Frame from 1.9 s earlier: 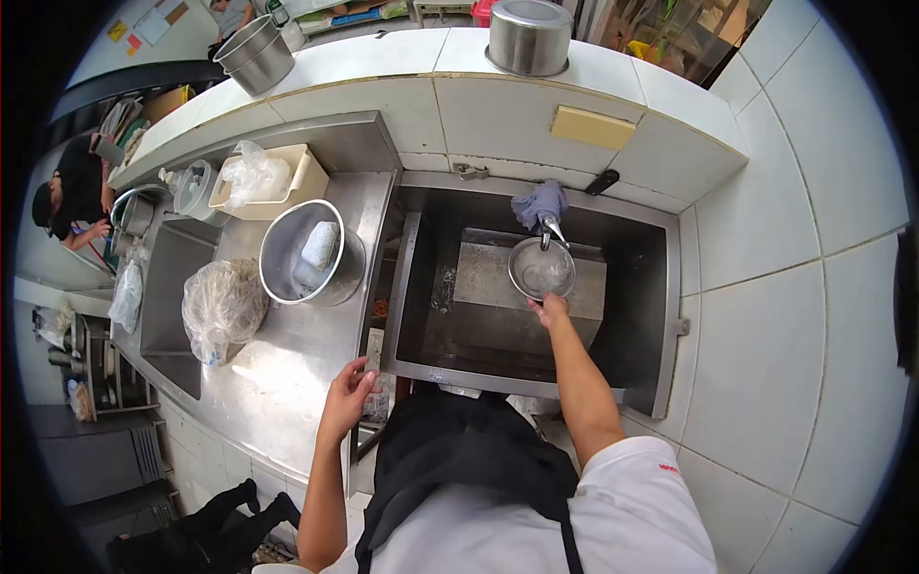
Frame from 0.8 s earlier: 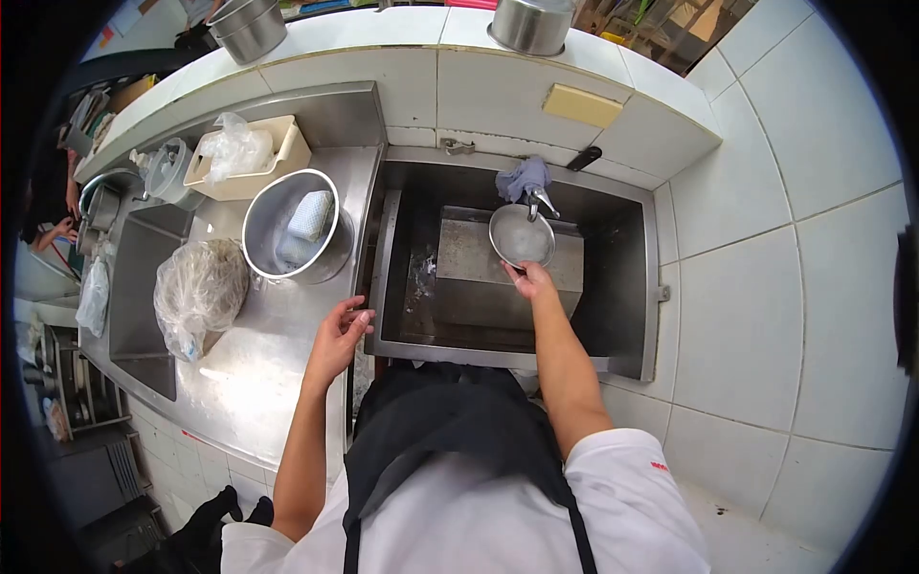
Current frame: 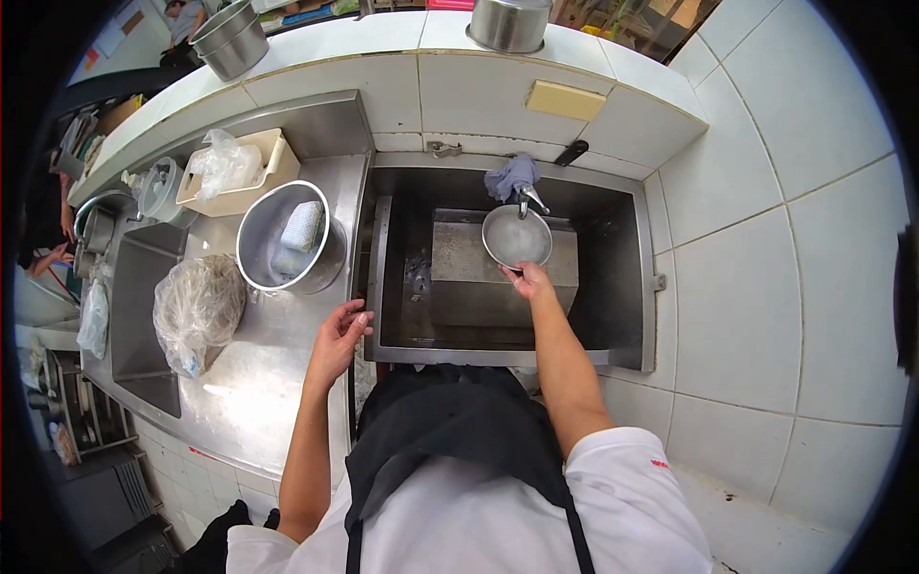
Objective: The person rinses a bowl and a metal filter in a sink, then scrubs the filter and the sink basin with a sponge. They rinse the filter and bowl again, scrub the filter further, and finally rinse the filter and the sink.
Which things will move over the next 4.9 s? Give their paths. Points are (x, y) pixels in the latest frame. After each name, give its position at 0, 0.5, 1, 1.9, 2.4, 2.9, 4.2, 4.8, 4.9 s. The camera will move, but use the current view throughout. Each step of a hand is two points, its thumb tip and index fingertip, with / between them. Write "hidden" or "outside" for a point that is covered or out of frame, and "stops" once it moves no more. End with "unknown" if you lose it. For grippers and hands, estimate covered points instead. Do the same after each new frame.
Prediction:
left hand: (368, 312)/(365, 299) (366, 313)/(364, 302) (365, 315)/(363, 302) (361, 333)/(362, 321) (366, 337)/(367, 326) (415, 311)/(413, 300) (479, 240)/(472, 214) (467, 220)/(458, 211) (454, 221)/(444, 211)
right hand: (517, 258)/(514, 253) (517, 258)/(515, 252) (515, 261)/(511, 258) (520, 265)/(518, 261) (521, 260)/(520, 255) (532, 253)/(531, 246) (517, 256)/(543, 246) (512, 246)/(544, 232) (503, 244)/(535, 231)

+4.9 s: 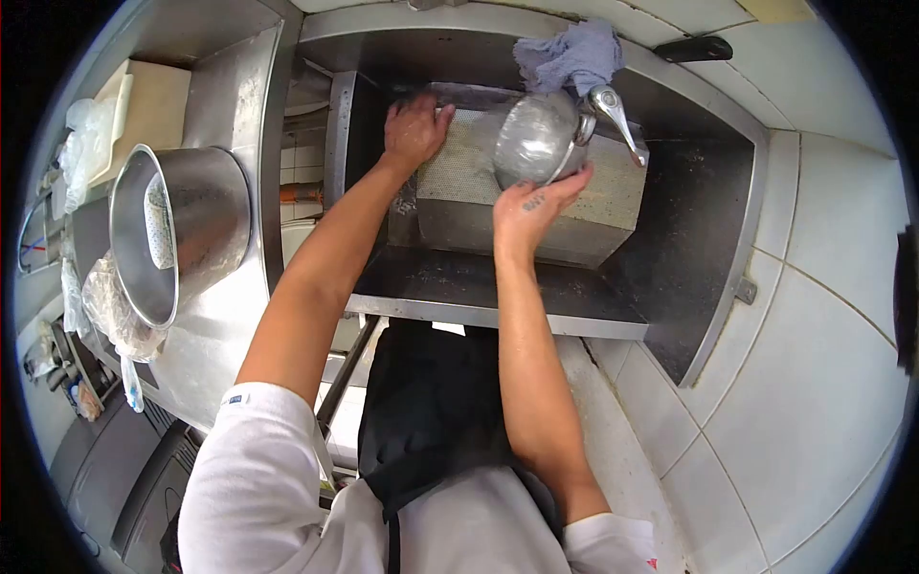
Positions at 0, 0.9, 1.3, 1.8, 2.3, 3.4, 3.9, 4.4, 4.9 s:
small steel bowl: (541, 142) (571, 160) (567, 160) (559, 151) stops
left hand: (456, 108)/(441, 91) (439, 155)/(409, 129) (408, 243)/(404, 232) (357, 261)/(360, 242) (338, 268)/(347, 249) (348, 268)/(353, 245) (348, 279)/(354, 256) stops
right hand: (534, 176)/(596, 162) (568, 200)/(576, 181) (566, 194)/(564, 183) (554, 187)/(551, 170) (554, 187)/(556, 166) (551, 194)/(551, 170) stops

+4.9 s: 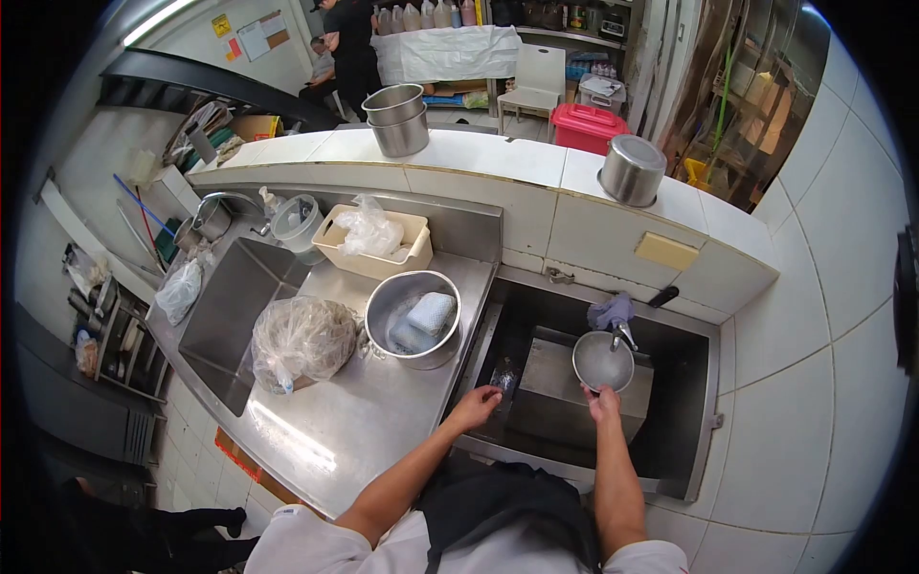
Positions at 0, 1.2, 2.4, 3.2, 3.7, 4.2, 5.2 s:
small steel bowl: (603, 362) (592, 362) (700, 412) (595, 371) (602, 367) (607, 362) (615, 367)
left hand: (503, 393)/(502, 388) (508, 392)/(507, 389) (645, 410)/(659, 395) (539, 389)/(533, 379) (510, 387)/(509, 382) (513, 389)/(513, 384) (523, 403)/(522, 396)
right hand: (600, 383)/(601, 373) (593, 384)/(600, 374) (692, 427)/(718, 427) (594, 389)/(601, 386) (601, 385)/(602, 377) (607, 380)/(606, 375) (611, 388)/(606, 382)

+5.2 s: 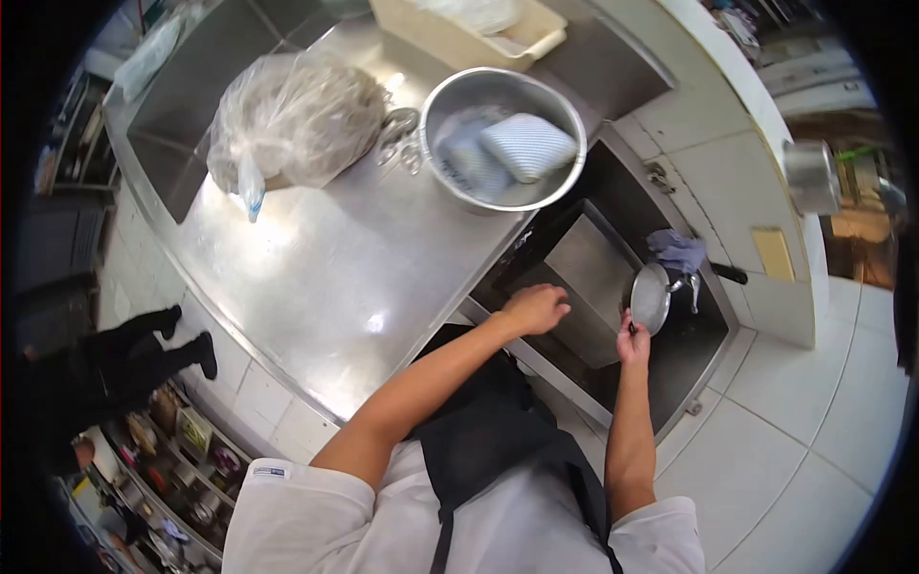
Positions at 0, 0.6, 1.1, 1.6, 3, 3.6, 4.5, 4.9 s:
small steel bowl: (649, 298) (653, 302) (651, 315) (658, 328) (598, 303) (371, 241) (369, 230) (369, 230)
blue-and-white striped sponge: (528, 146) (528, 146) (528, 146) (528, 146) (528, 146) (499, 122) (513, 141) (514, 117)
left hand: (568, 303)/(565, 291) (571, 309)/(568, 298) (604, 278)/(598, 277) (656, 279)/(653, 285) (567, 293)/(569, 277) (342, 268)/(342, 260) (405, 293)/(404, 263) (434, 312)/(433, 284)
right hand: (635, 316)/(631, 305) (638, 318)/(634, 305) (637, 332)/(636, 323) (646, 345)/(652, 341) (604, 336)/(607, 319) (497, 127)/(515, 106) (526, 154)/(525, 137) (537, 123)/(538, 110)

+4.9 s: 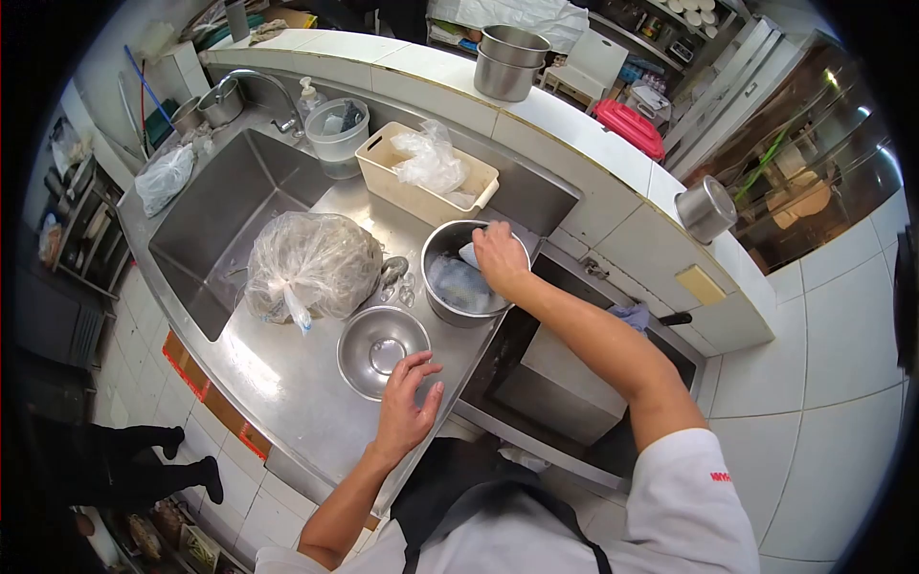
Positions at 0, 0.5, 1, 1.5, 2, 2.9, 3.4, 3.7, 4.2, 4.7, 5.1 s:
blue-and-white striped sponge: (474, 254) (492, 258) (525, 249) (637, 430) (596, 401) (562, 429) (573, 403) (538, 430) (609, 365) (550, 420) (604, 358)
left hand: (443, 383)/(440, 366) (439, 385)/(437, 371) (518, 394)/(519, 383) (600, 382)/(609, 365) (581, 359)/(585, 332) (572, 360)/(578, 334) unknown
right hand: (490, 255)/(489, 246) (463, 296)/(453, 265) (534, 251)/(531, 230) (645, 422)/(647, 420) (607, 400)/(598, 402) (572, 414)/(569, 414) (581, 398)/(575, 397) (546, 426)/(543, 428) (614, 373)/(607, 371) (556, 416)/(550, 417) (611, 361)/(605, 366)

